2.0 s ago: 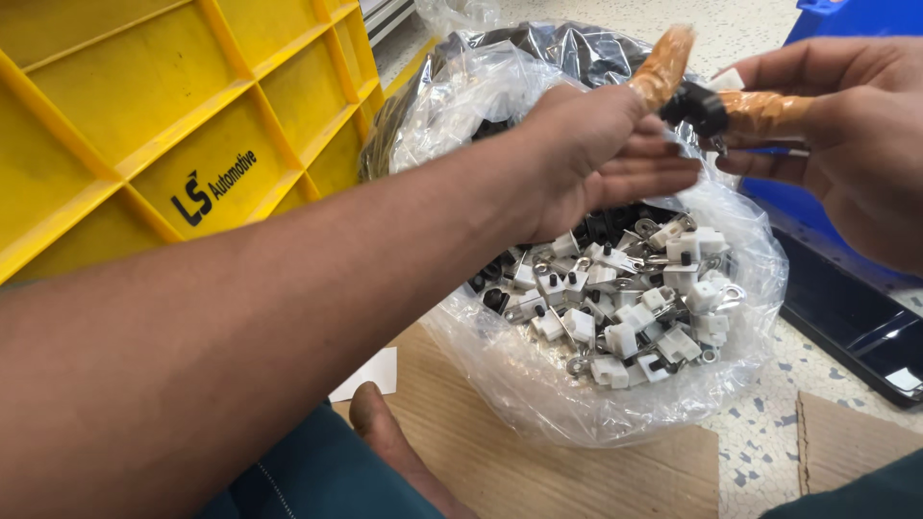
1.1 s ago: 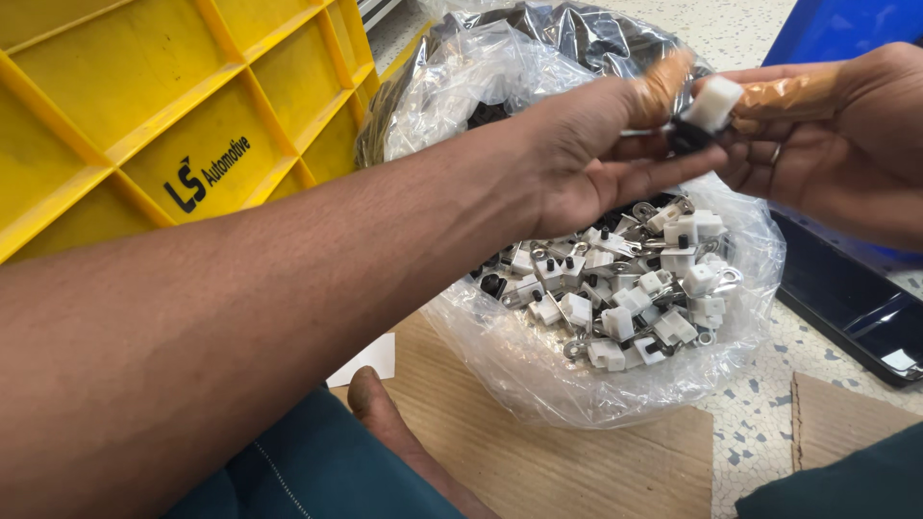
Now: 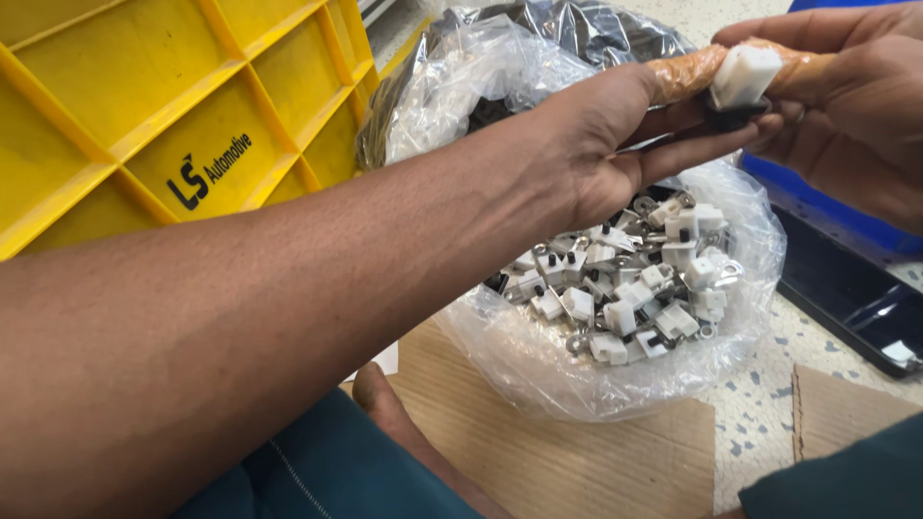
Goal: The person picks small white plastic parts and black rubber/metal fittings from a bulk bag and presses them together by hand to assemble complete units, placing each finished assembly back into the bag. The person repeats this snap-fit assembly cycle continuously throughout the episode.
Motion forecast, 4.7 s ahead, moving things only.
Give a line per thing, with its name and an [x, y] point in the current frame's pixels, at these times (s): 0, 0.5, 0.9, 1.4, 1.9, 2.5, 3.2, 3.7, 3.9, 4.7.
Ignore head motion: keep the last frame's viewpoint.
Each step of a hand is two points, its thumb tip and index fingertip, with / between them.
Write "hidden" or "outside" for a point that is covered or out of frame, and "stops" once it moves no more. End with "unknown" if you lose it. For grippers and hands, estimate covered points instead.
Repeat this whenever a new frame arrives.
white plastic switch with metal plate: [744, 75] [752, 106] [754, 121] [741, 130] [645, 84] [701, 96] [706, 80] hidden hidden hidden
black rubber cover: [733, 114] [737, 144] [734, 158] [718, 165] [690, 122] [745, 149] [740, 120] hidden hidden hidden
left hand: [704, 60]/[730, 81] [728, 81]/[748, 102] [731, 97]/[743, 115] [719, 106]/[716, 129] [681, 104]/[688, 123] [718, 126]/[731, 138] [674, 130]/[689, 127] [503, 286]/[500, 263] [489, 294]/[490, 284] [585, 110]/[594, 134]
right hand: [768, 52]/[718, 55] [767, 46]/[700, 74] [764, 39]/[705, 71] [754, 55]/[709, 101] [731, 59]/[690, 99] [748, 84]/[710, 82] [759, 66]/[726, 77] [591, 277]/[587, 244] [587, 341]/[570, 293] [723, 119]/[685, 90]

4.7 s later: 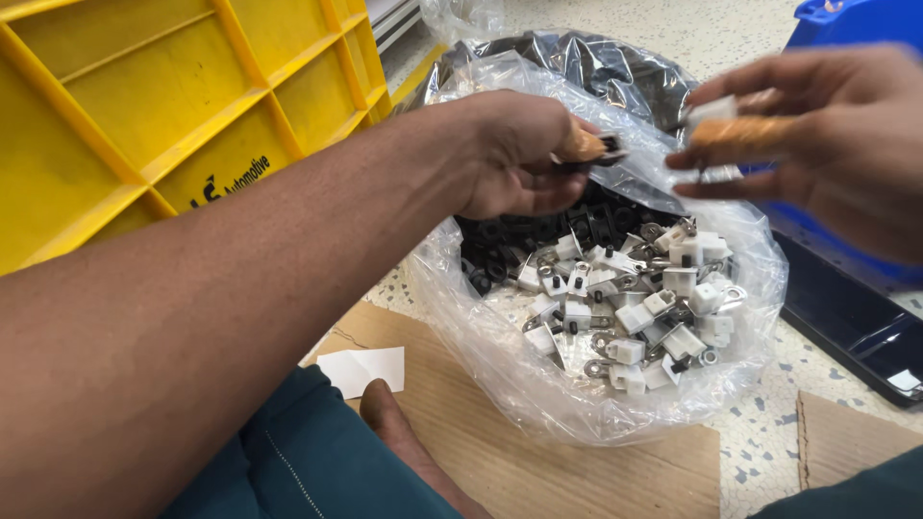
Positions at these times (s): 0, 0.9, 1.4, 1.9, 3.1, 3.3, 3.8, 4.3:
white plastic switch with metal plate: [712, 118] [715, 89] [717, 85] [712, 74] [727, 117] [749, 134] [747, 152] [678, 102]
black rubber cover: [600, 150] [676, 70] [686, 108] [688, 128] [714, 151] [733, 167] [730, 189] [735, 184]
left hand: [590, 138]/[598, 160] [645, 115]/[670, 93] [647, 100]/[663, 134] [656, 109]/[671, 93] [704, 102]/[717, 117] [717, 111]/[731, 130] [715, 143]/[720, 167] [699, 109]/[699, 117]
right hand: [723, 149]/[687, 120] [743, 105]/[708, 91] [748, 105]/[724, 86] [744, 95]/[731, 72] [753, 86]/[702, 93] [752, 72]/[687, 98] [743, 99]/[683, 107] [727, 119]/[695, 133]

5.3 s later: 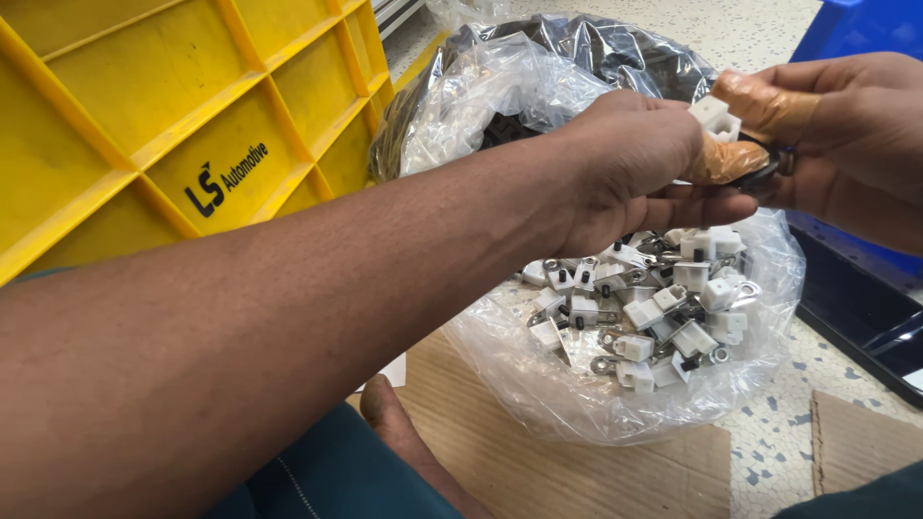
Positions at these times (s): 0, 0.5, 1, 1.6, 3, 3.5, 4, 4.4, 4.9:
black rubber cover: [760, 166] [735, 164] hidden hidden hidden hidden hidden hidden hidden
white plastic switch with metal plate: hidden hidden hidden hidden [690, 103] [705, 138] [704, 89] [704, 69] [727, 120]
black rubber cover: hidden hidden hidden hidden [641, 91] [700, 85] [689, 124] [694, 129] [705, 155]
left hand: [718, 153]/[725, 153] [715, 145]/[712, 150] [494, 254]/[501, 246] [505, 267]/[512, 246] [647, 103]/[662, 112] [670, 110]/[683, 72] [677, 104]/[691, 125] [662, 119]/[672, 95] [699, 100]/[698, 124]
right hand: [746, 81]/[707, 115] [752, 106]/[710, 119] [707, 160]/[687, 131] [579, 353]/[567, 327] [711, 130]/[700, 90] [728, 113]/[690, 109] [727, 101]/[718, 75] [753, 95]/[725, 85] [762, 78]/[727, 81]

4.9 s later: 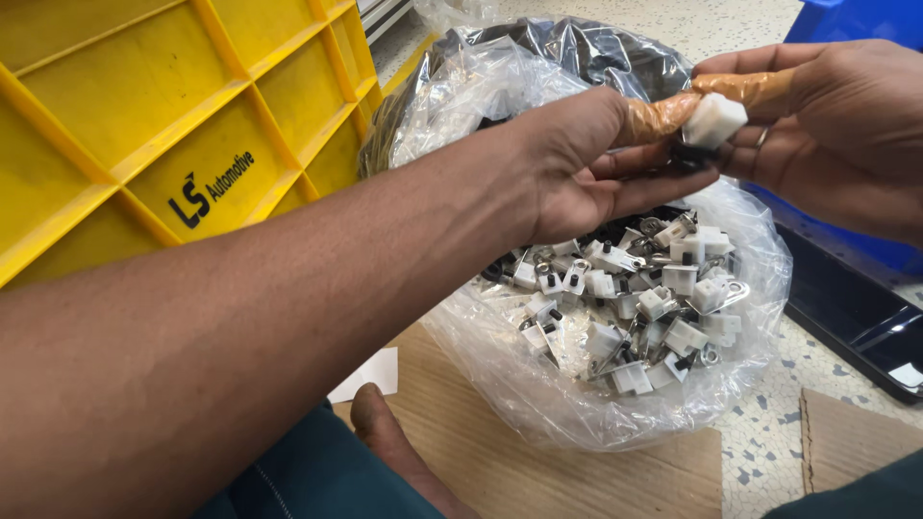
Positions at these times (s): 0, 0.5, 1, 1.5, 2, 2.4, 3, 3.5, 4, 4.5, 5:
white plastic switch with metal plate: [714, 121] [706, 97] [744, 109] [750, 127] [712, 124] [736, 137] [631, 102] [664, 100] [690, 105] [705, 109] [670, 86]
black rubber cover: [692, 156] [701, 133] [730, 149] [733, 164] [690, 156] [717, 172] [679, 134] [706, 138] [727, 149] [741, 155] [704, 106]
left hand: [686, 102]/[685, 125] [678, 89]/[707, 106] [711, 88]/[730, 110] [728, 113]/[740, 135] [687, 108]/[701, 127] [717, 117]/[728, 140] [660, 136]/[659, 135] [675, 119]/[697, 144] [696, 137]/[708, 145] [713, 135]/[726, 140] [671, 124]/[665, 82]
right hand: [747, 79]/[713, 82] [732, 77]/[694, 78] [756, 57]/[706, 75] [757, 76]/[698, 82] [733, 84]/[689, 113] [765, 80]/[716, 101] [716, 86]/[683, 120] [727, 102]/[703, 115] [725, 87]/[697, 96] [728, 92]/[685, 88] [752, 68]/[698, 110]

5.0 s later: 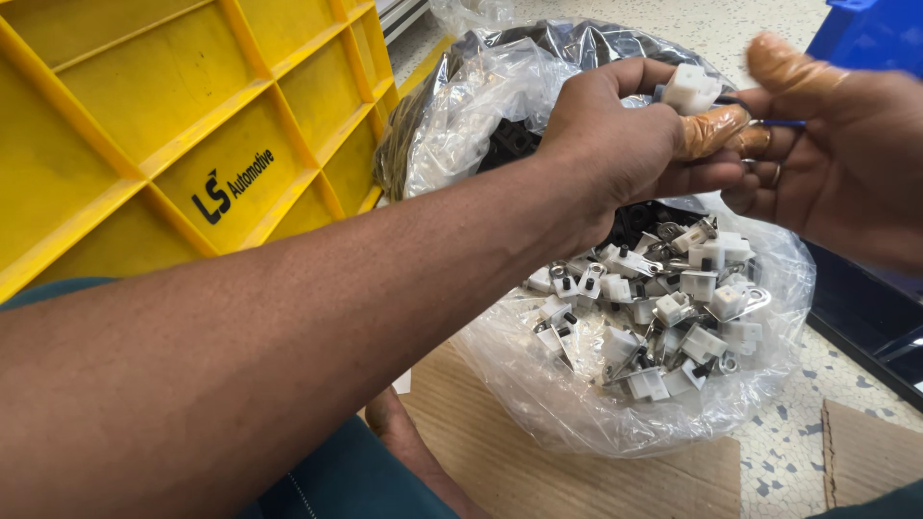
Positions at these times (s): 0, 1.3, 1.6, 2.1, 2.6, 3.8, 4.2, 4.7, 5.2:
black rubber cover: hidden hidden hidden hidden hidden [543, 182] [585, 162] [580, 151] [593, 166]
left hand: [691, 128]/[685, 85] [544, 214]/[523, 142] [537, 230]/[532, 142] [530, 253]/[528, 183] [513, 222]/[521, 157] [567, 142]/[538, 140] [579, 117]/[591, 146] [591, 138]/[594, 153] [598, 154]/[605, 179]
right hand: [775, 72]/[718, 114] [653, 268]/[672, 225] [661, 283]/[657, 232] [654, 285]/[650, 235] [653, 282]/[645, 239] [687, 231]/[675, 208] [640, 287]/[636, 242] [626, 295]/[639, 246] [684, 186]/[663, 163]

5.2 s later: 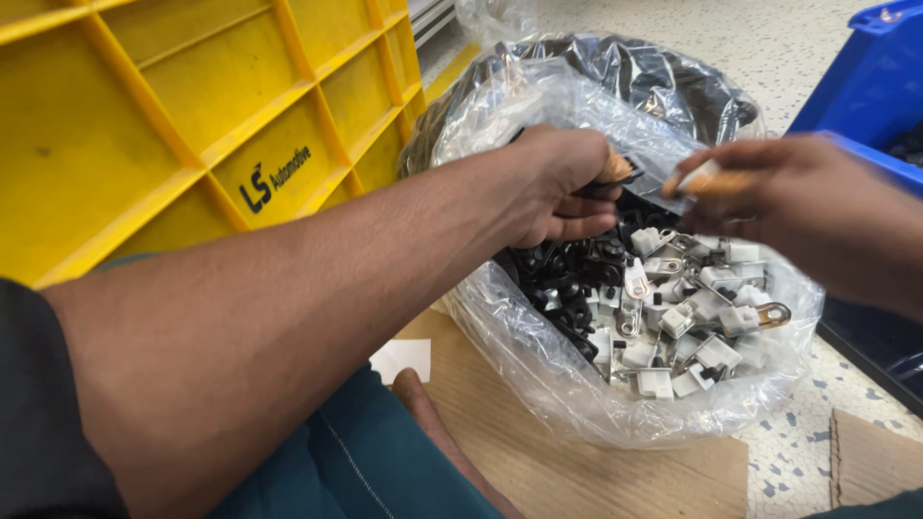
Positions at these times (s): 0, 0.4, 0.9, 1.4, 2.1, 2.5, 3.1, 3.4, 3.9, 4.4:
white plastic switch with metal plate: [698, 177] [732, 174] [717, 177] [721, 170] [722, 150] [735, 143] [748, 189] [711, 176] [766, 164] [776, 174]
black rubber cover: [613, 174] [697, 202] [663, 171] [705, 152] [705, 180] [707, 192] [732, 220] [713, 208] [746, 196] [762, 208]
left hand: [618, 163]/[624, 187] [680, 182]/[688, 207] [670, 181]/[691, 190] [678, 192]/[674, 173] [684, 169]/[700, 187] [676, 189]/[694, 161] [716, 156]/[728, 189] [711, 169]/[733, 176] [738, 136]/[740, 162] [760, 146]/[775, 168]
right hand: [701, 197]/[682, 174] [759, 191]/[737, 149] [732, 197]/[712, 170] [745, 188]/[706, 181] [733, 170]/[733, 127] [772, 159]/[750, 140] [775, 153]/[730, 158] [767, 140]/[728, 165] [799, 145]/[761, 131] [800, 128]/[748, 139]

